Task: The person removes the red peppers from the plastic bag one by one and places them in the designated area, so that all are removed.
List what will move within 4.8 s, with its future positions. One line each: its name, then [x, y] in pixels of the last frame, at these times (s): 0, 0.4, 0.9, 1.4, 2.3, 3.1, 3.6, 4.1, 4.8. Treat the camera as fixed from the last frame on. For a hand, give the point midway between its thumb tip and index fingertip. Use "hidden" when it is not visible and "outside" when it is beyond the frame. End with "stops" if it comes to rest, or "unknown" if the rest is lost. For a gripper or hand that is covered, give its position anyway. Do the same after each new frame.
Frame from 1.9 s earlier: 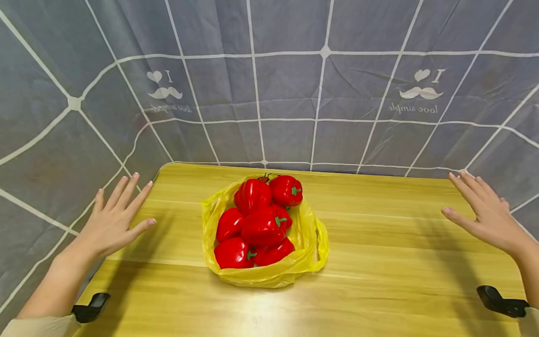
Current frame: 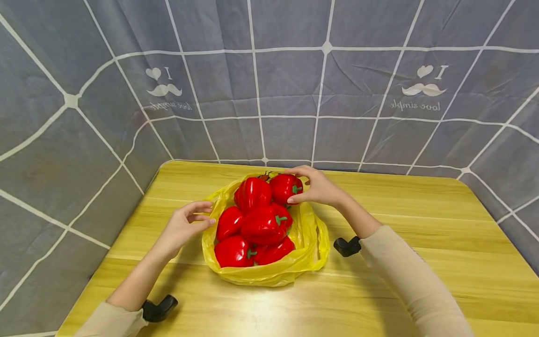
red bell pepper: [286, 189] [286, 189] [288, 186] [298, 180] [326, 179] [337, 189] [338, 188] [333, 181] [330, 176]
right hand: [284, 187] [281, 190] [286, 186] [300, 176] [330, 175] [339, 185] [343, 183] [338, 177] [334, 172]

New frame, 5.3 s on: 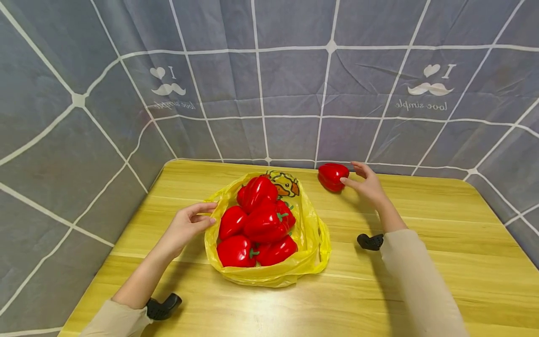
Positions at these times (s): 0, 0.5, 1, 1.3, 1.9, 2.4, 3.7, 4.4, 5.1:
red bell pepper: [268, 222] [268, 222] [268, 222] [268, 222] [268, 222] [268, 222] [285, 210] [330, 198] [368, 199]
right hand: [344, 170] [342, 173] [320, 193] [303, 205] [276, 217] [270, 218] [297, 205] [340, 195] [378, 196]

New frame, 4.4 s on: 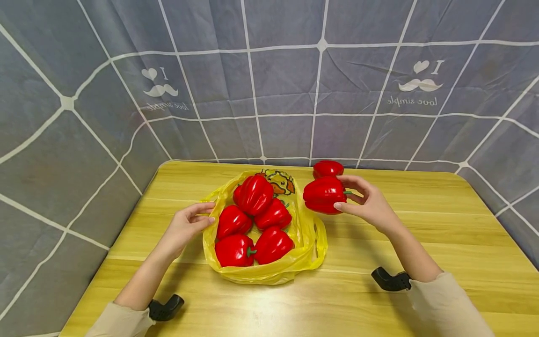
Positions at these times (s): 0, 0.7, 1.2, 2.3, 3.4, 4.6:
red bell pepper: [325, 195] [362, 195] [370, 198] [368, 185] [357, 172] [357, 173]
right hand: [334, 191] [372, 192] [377, 195] [375, 184] [361, 171] [349, 162]

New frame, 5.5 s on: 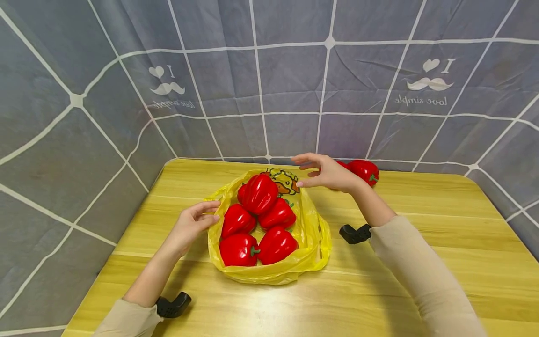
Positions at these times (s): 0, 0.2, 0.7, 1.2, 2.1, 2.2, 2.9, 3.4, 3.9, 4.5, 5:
red bell pepper: [259, 194] [259, 194] [259, 194] [261, 194] [261, 195] [261, 195] [266, 192] [279, 187] [297, 181] [328, 179] [358, 181]
right hand: [293, 173] [280, 177] [266, 180] [259, 184] [259, 186] [259, 187] [266, 184] [281, 180] [302, 175] [335, 173] [365, 177]

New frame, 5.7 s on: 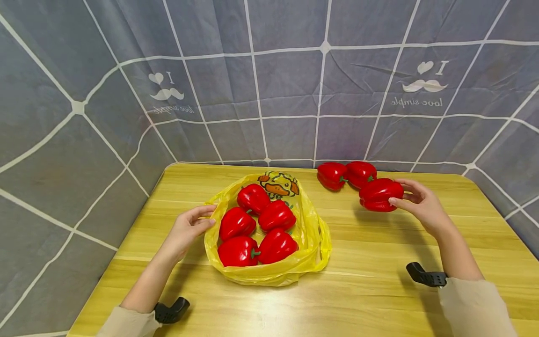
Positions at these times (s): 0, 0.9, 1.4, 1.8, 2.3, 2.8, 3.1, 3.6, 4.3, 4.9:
red bell pepper: [382, 195] [399, 205] [406, 199] [405, 192] [400, 184] [396, 178] [394, 177] stops
right hand: [390, 191] [410, 202] [415, 196] [413, 189] [408, 182] [403, 177] [401, 175] [396, 175] [397, 176] [401, 175]

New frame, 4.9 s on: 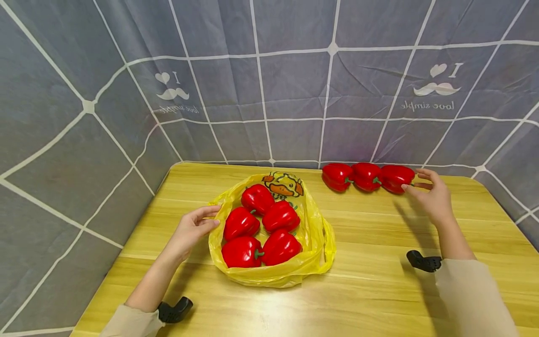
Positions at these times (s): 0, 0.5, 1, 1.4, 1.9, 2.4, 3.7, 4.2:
right hand: [408, 178] [385, 175] [353, 185] [324, 194] [297, 205] [286, 209] [281, 217] [282, 211]

